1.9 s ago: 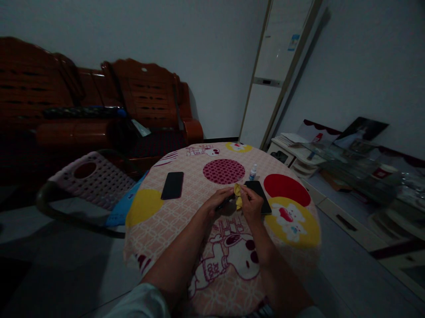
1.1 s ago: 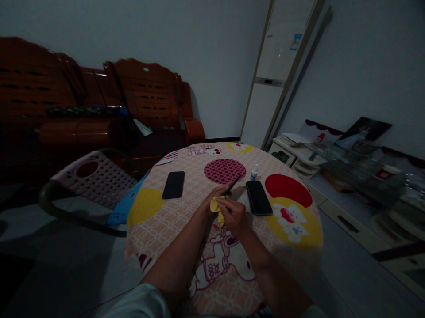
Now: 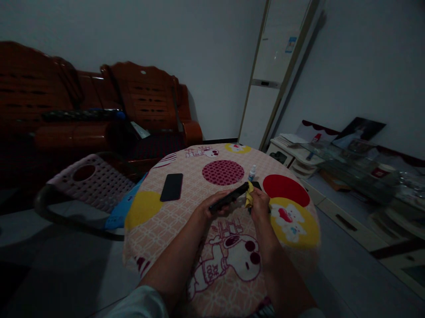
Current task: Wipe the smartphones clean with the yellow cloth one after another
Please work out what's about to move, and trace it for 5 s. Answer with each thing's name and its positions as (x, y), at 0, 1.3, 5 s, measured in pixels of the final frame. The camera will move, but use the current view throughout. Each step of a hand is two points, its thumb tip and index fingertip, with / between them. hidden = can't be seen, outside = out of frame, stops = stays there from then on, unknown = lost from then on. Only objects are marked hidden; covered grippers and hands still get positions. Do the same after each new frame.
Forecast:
yellow cloth: (249, 194) (251, 194) (220, 203)
right hand: (250, 191)/(247, 187) (252, 188)/(252, 185) (223, 202)/(218, 196)

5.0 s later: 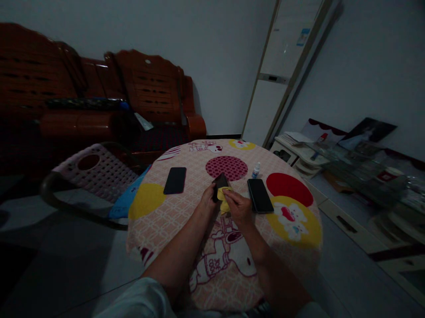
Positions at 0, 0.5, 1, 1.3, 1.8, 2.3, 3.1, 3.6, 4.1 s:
black smartphone with white sticker: hidden (220, 187) (220, 186) (219, 187) (220, 191) (226, 194) (231, 207) (228, 205) (227, 205)
yellow cloth: (223, 199) (217, 207) (216, 207) (218, 215) (238, 196) (238, 195) (243, 193) (238, 200) (238, 198)
right hand: (227, 198)/(222, 191) (219, 204)/(213, 199) (217, 205)/(211, 199) (215, 213)/(210, 210) (241, 190)/(239, 184) (242, 189)/(240, 183) (247, 189)/(242, 183) (240, 194)/(233, 191) (242, 193)/(235, 190)

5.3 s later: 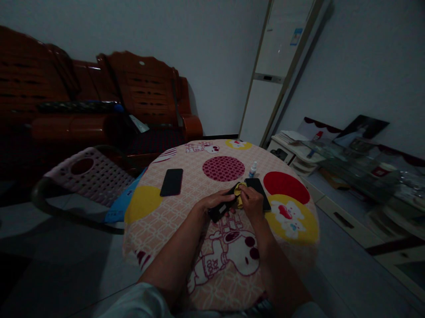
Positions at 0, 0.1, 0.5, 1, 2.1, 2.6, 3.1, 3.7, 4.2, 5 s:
yellow cloth: (238, 196) (238, 196) (239, 198) (241, 197) (228, 202) (230, 201) (229, 201) (239, 198) (236, 197) (235, 199)
left hand: (236, 197)/(240, 193) (236, 198)/(240, 192) (236, 200)/(240, 191) (236, 200)/(240, 190) (229, 183)/(234, 195) unknown
right hand: (243, 191)/(237, 187) (243, 190)/(237, 187) (241, 189)/(239, 186) (243, 188)/(242, 185) (232, 194)/(228, 190) (233, 193)/(229, 189) (232, 193)/(228, 189) (242, 190)/(237, 186) (237, 192)/(232, 189) (236, 193)/(232, 189)

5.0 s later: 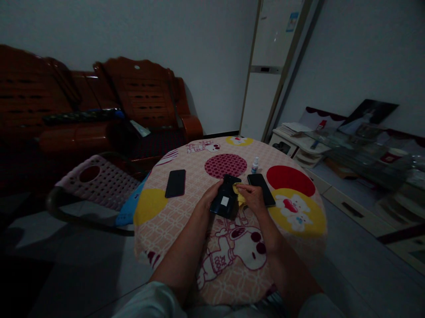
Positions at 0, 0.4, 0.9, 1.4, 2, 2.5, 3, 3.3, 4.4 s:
black smartphone with white sticker: (226, 197) (225, 196) (227, 198) (226, 195) (225, 192) (229, 190) (227, 188) (234, 189) (225, 189)
yellow cloth: (239, 195) (238, 196) (243, 197) (237, 200) (236, 201) (232, 202) (227, 204) (232, 199) (225, 209)
right hand: (239, 189)/(236, 186) (237, 190)/(234, 187) (241, 186)/(240, 182) (234, 194)/(230, 191) (234, 194)/(230, 192) (230, 195)/(226, 192) (226, 198)/(222, 195) (230, 192)/(227, 188) (222, 204)/(218, 202)

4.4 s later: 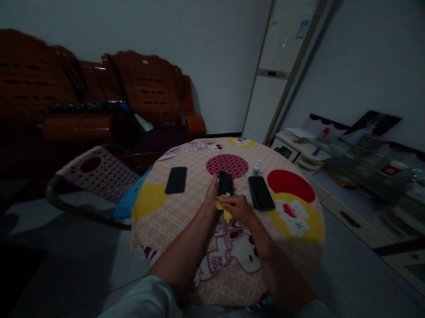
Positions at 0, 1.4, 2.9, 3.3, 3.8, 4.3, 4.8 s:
yellow cloth: (224, 209) (228, 202) (227, 203) (229, 202) (232, 199) (232, 202) (237, 197)
left hand: (217, 175)/(230, 181) (207, 174)/(222, 175) (221, 176)/(233, 181) (221, 176)/(234, 181) (217, 175)/(232, 180) (215, 175)/(229, 178) (225, 180)/(232, 184)
right hand: (222, 204)/(217, 201) (229, 196)/(224, 193) (227, 199)/(220, 197) (229, 197)/(224, 195) (232, 194)/(228, 191) (231, 196)/(227, 193) (236, 190)/(233, 186)

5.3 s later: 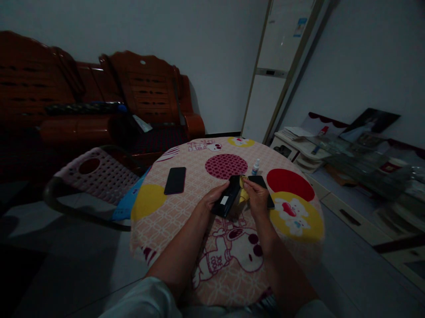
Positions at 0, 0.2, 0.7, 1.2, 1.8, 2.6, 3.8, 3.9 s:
black smartphone with white sticker: (227, 196) (226, 195) (223, 191) stops
yellow cloth: (243, 193) (240, 193) (233, 197) (244, 193) (237, 195) stops
right hand: (245, 185)/(243, 180) (241, 186)/(240, 180) (233, 192)/(231, 187) (245, 185)/(244, 179) (239, 188)/(236, 182) (235, 190)/(233, 184) stops

